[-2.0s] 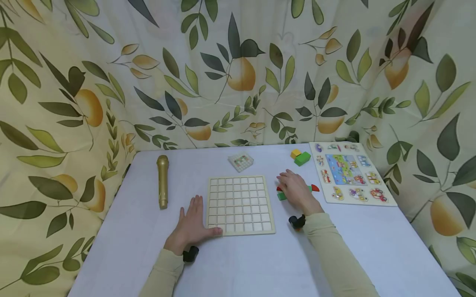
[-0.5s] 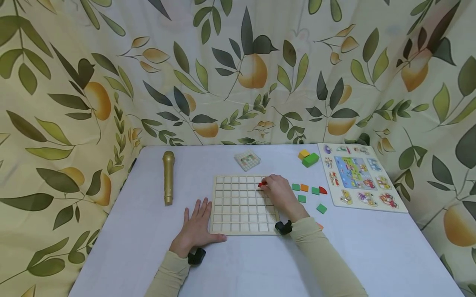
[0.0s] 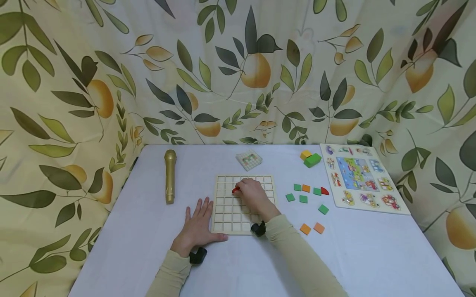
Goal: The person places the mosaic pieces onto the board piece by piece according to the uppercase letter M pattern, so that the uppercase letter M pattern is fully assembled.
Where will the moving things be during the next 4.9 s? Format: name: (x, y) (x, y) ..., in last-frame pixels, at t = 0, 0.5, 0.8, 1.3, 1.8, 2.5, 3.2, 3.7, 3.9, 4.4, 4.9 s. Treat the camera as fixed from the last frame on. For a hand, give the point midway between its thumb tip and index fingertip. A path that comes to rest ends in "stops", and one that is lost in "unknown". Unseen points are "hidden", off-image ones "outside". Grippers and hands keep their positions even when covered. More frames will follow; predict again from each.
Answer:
right hand: (244, 190) (236, 192) (236, 192) (237, 193) (238, 195) (240, 200) (270, 189) (292, 188) (297, 188) (304, 188) (305, 189)

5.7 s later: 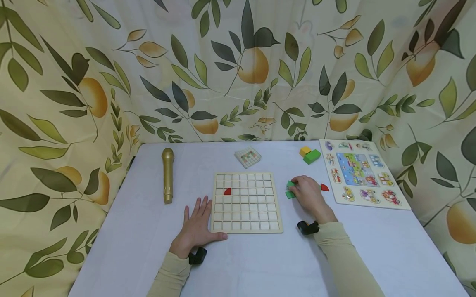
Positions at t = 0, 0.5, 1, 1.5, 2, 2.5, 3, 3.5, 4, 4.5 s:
green square mosaic piece: (291, 185) (280, 182) (268, 185) (255, 188) (242, 190) (237, 191) stops
right hand: (299, 185) (287, 184) (276, 185) (262, 188) (250, 191) (245, 191) stops

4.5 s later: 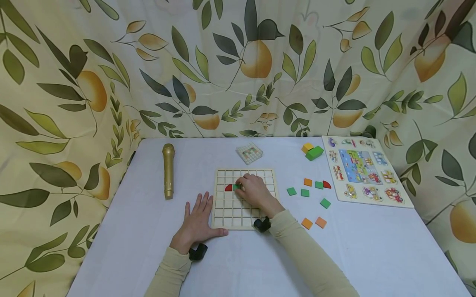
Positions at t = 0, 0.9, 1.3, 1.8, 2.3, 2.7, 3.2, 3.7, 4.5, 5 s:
orange square mosaic piece: (308, 181) (308, 181) (308, 181) (308, 181) (308, 182) (308, 181) (304, 176) (293, 172) (264, 177) (249, 184)
right hand: (244, 187) (259, 183) (277, 180) (306, 178) (315, 181) (316, 182) (312, 177) (301, 173) (271, 177) (256, 185)

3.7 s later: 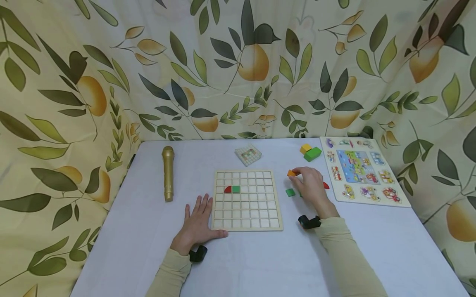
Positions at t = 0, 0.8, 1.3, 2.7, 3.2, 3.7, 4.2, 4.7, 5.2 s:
orange square mosaic piece: (292, 173) (263, 178) (248, 186) (245, 189) stops
right hand: (299, 174) (270, 178) (255, 186) (252, 190) (251, 191) (251, 193) (252, 194) (253, 195) (265, 186)

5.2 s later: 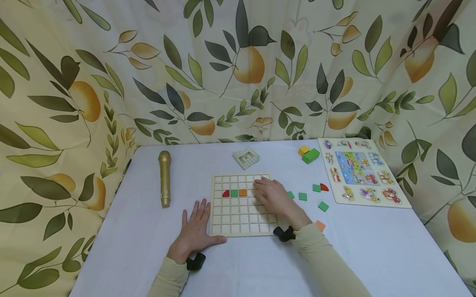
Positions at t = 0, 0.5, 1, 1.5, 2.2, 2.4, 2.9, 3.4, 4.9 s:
green square mosaic piece: (316, 188) (316, 188) (316, 188) (316, 188) (301, 180) (295, 180) (276, 181) (260, 186) (251, 190)
right hand: (263, 189) (299, 184) (320, 187) (322, 189) (306, 181) (300, 181) (282, 183) (266, 187) (257, 190)

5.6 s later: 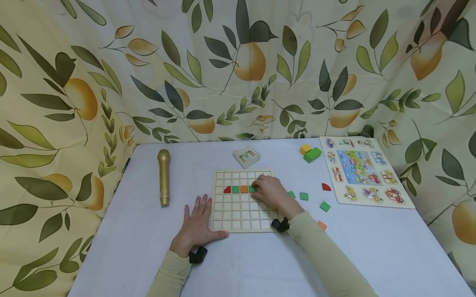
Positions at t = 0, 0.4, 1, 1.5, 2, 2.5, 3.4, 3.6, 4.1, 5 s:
red quarter-circle mosaic piece: (326, 187) (326, 187) (326, 187) (326, 187) (326, 187) (324, 187) (288, 180) (280, 181) (265, 183) (260, 187)
right hand: (260, 191) (268, 191) (304, 181) (326, 184) (330, 188) (329, 188) (293, 182) (285, 182) (271, 186) (266, 188)

